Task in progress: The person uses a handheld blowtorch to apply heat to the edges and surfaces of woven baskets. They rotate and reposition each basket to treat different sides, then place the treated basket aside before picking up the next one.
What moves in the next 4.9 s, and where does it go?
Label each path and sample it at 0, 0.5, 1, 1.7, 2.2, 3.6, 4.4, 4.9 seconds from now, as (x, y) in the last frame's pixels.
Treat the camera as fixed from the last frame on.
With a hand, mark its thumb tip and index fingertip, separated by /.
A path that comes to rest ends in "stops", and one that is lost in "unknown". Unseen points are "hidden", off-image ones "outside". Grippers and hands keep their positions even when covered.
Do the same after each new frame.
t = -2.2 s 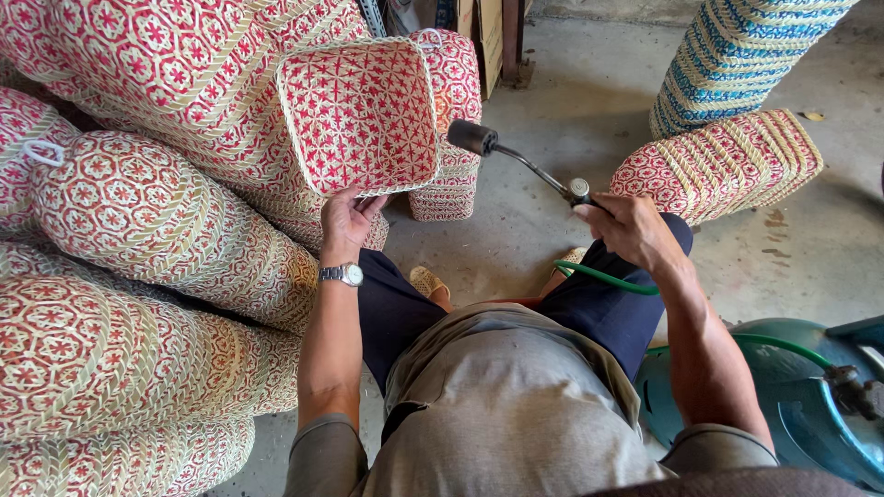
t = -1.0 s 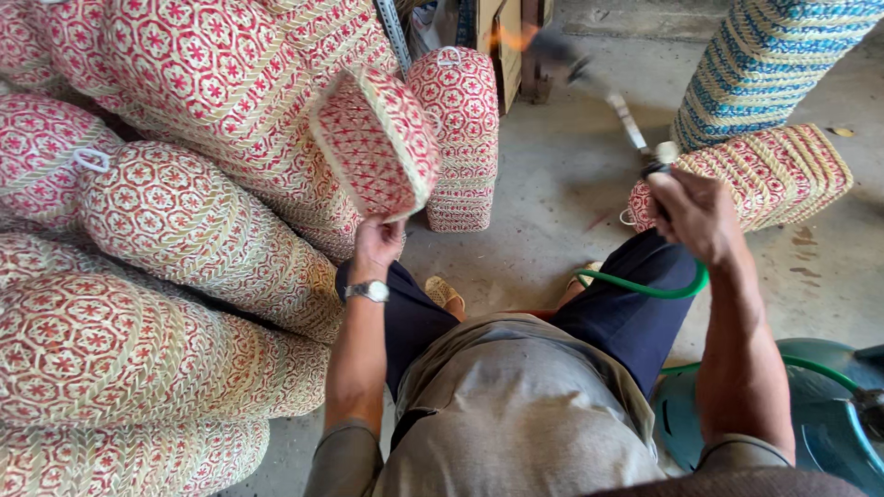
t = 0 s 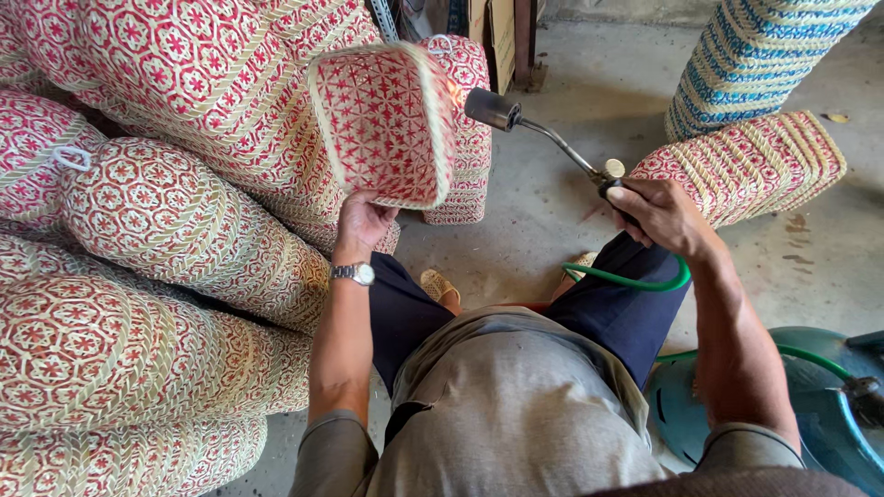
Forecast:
blowtorch with green hose: (569, 152) (575, 129) (627, 111) (585, 128) (646, 93) (602, 83) (587, 85) (581, 86)
red patterned woven basket: (383, 127) (411, 155) (462, 156) (498, 193) (498, 170) (426, 65) (437, 67) (418, 59)
left hand: (375, 188)/(381, 181) (356, 163)/(356, 168) (403, 175)/(402, 193) (496, 247)/(479, 215) (441, 173)/(445, 187) (432, 70)/(385, 54) (444, 19)/(438, 25) (391, 2)/(390, 2)
right hand: (612, 190)/(616, 217) (606, 161)/(614, 185) (600, 166)/(614, 181) (565, 184)/(584, 197) (619, 136)/(620, 153) (591, 117)/(589, 137) (579, 120)/(581, 139) (575, 121)/(579, 140)

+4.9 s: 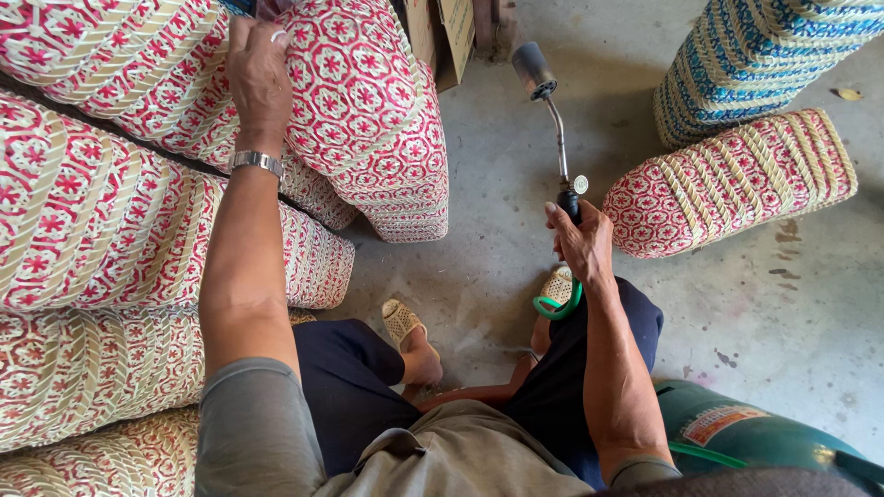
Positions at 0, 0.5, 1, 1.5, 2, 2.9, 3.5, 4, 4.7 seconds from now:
blowtorch with green hose: (562, 152) (563, 152) (570, 151) (573, 150) (571, 151) (578, 148) (707, 161) outside (849, 168)
red patterned woven basket: (348, 83) (349, 87) (378, 97) (364, 110) (356, 112) (355, 105) (342, 100) stops
short stack of red woven baskets: (732, 182) (732, 182) (732, 182) (732, 182) (732, 182) (732, 182) (732, 182) (732, 182) (702, 160)
left hand: (285, 31)/(285, 30) (305, 48)/(299, 44) (379, 48)/(378, 47) (360, 86)/(352, 79) (351, 87)/(345, 78) (352, 83)/(344, 64) (529, 271)/(527, 266) (566, 237)/(559, 227) (642, 227)/(678, 203)
right hand: (550, 204)/(556, 223) (551, 204)/(556, 223) (556, 202)/(560, 221) (556, 202)/(560, 221) (558, 202)/(562, 220) (561, 204)/(566, 218) (643, 217)/(641, 218) (806, 237)/(801, 247) (815, 161)/(815, 168)

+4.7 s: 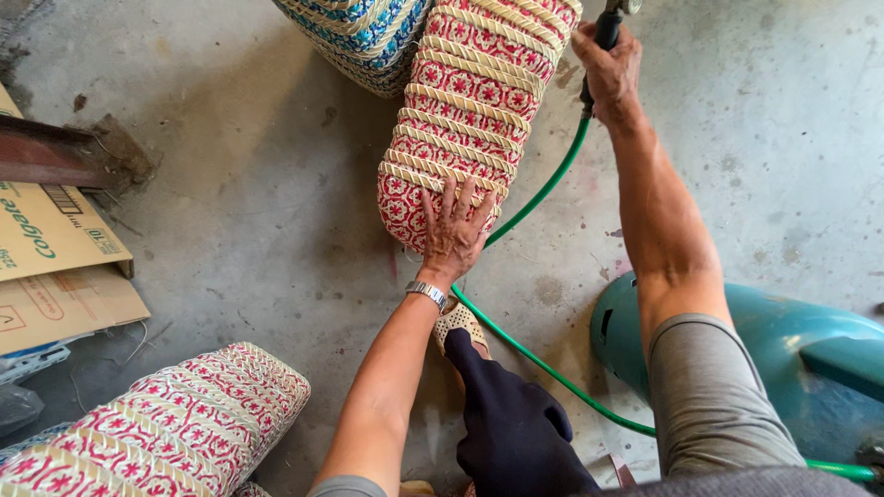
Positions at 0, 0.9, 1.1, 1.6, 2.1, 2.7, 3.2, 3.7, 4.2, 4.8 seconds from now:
blowtorch with green hose: (615, 14) (629, 96) (629, 172) (659, 255) (729, 311) outside outside outside (602, 266) (287, 162)
short stack of red woven baskets: (472, 117) (464, 171) (458, 213) (472, 250) (447, 238) (447, 238) (447, 238) (408, 224) (348, 257) (327, 263)
left hand: (484, 234)/(493, 193) (430, 268)/(411, 235) (414, 288)/(390, 257) (485, 376)/(467, 353) (446, 455)/(430, 440) (525, 341)/(522, 322) (582, 294)/(576, 275) (511, 301)/(510, 282) (370, 386)/(375, 369) (374, 337)/(373, 326)
right hand: (576, 35)/(582, 33) (589, 148)/(589, 159) (577, 219)/(576, 237) (598, 298)/(601, 284) (669, 358)/(671, 350) (830, 329)/(854, 302) (876, 310)/outside outside (588, 333)/(618, 339) (320, 215)/(339, 206)

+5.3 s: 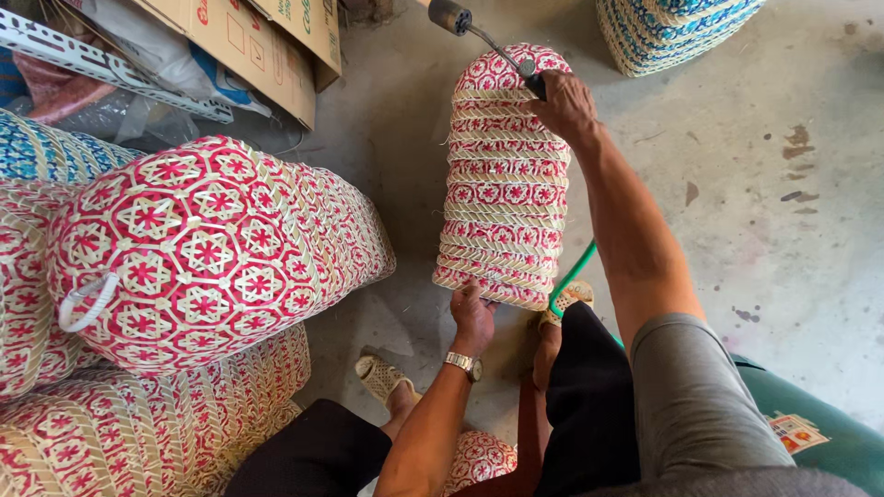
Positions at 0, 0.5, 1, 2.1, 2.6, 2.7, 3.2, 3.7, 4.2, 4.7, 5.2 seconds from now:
blowtorch with green hose: (506, 55) (609, 199) (795, 355) (570, 369) (597, 361) (605, 371) outside outside outside outside (506, 496)
short stack of red woven baskets: (506, 177) (496, 363) outside outside hidden hidden hidden hidden hidden hidden hidden
red patterned woven basket: hidden hidden hidden (457, 429) outside outside outside outside outside outside outside
red patterned woven basket: hidden hidden hidden (509, 459) outside outside outside outside outside outside outside
left hand: (472, 278)/(474, 272) (412, 365)/(423, 360) (455, 421)/(459, 410) (521, 414)/(499, 434) outside outside outside outside outside outside outside
right hand: (522, 102)/(535, 93) (591, 263)/(600, 261) (746, 430)/(771, 417) (537, 423)/(574, 413) (562, 406)/(597, 404) (565, 422)/(598, 420) outside outside outside outside outside

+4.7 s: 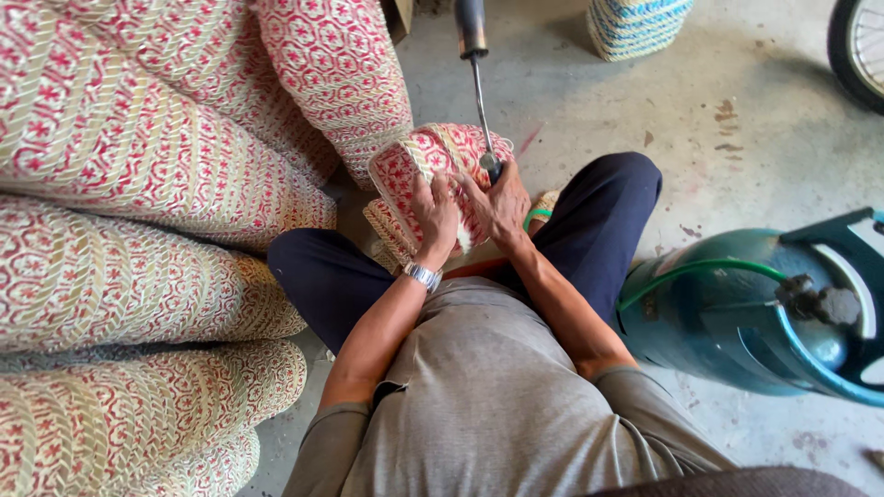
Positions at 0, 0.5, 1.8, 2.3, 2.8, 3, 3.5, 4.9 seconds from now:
blowtorch with green hose: (482, 116) (478, 122) (475, 114) (476, 125) (458, 155) (454, 149) (464, 151) (465, 95)
red patterned woven basket: (417, 186) (408, 191) (273, 130) (237, 120) (216, 93) (243, 92) (241, 86) (303, 123)
red patterned woven basket: (463, 159) (451, 160) (492, 249) stops
left hand: (442, 173)/(443, 181) (450, 176)/(454, 182) (170, 138)/(191, 172) (138, 162)/(170, 136) (150, 167)/(174, 126) (180, 168)/(199, 136) (165, 152)/(197, 114) (239, 109)/(242, 150)
right hand: (464, 177)/(499, 167) (461, 184)/(498, 177) (513, 157)/(526, 150) (511, 161)/(527, 160) (500, 187)/(517, 178) (492, 187)/(514, 180) (507, 180)/(528, 179) (507, 128)/(536, 134)

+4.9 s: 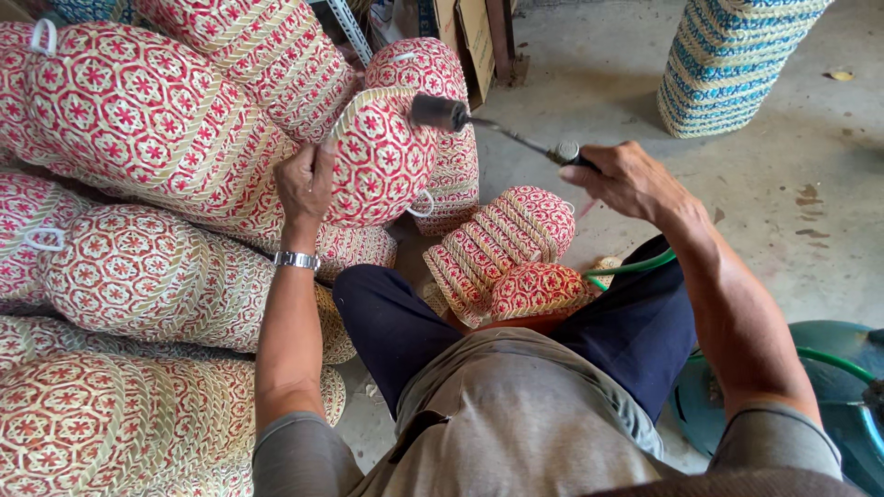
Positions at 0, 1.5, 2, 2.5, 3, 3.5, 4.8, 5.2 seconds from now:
blowtorch with green hose: (525, 141) (519, 170) (525, 163) (544, 130) (490, 121) (688, 63) (523, 163) (512, 172)
red patterned woven basket: (376, 157) (351, 145) (366, 147) (347, 117) (390, 109) (242, 95) (318, 92) (332, 100)
left hand: (325, 142)/(320, 177) (296, 160)/(308, 144) (340, 159)/(351, 169) (382, 185)/(379, 179) (413, 188)/(413, 183) (235, 158)/(249, 144) (294, 145)/(289, 125) (322, 151)/(331, 134)
right hand: (562, 171)/(589, 178) (558, 204)/(586, 204) (567, 194)/(588, 195) (578, 170)/(601, 176) (523, 159)/(551, 163) (677, 119)/(667, 142) (556, 206)/(575, 202) (549, 207)/(578, 203)

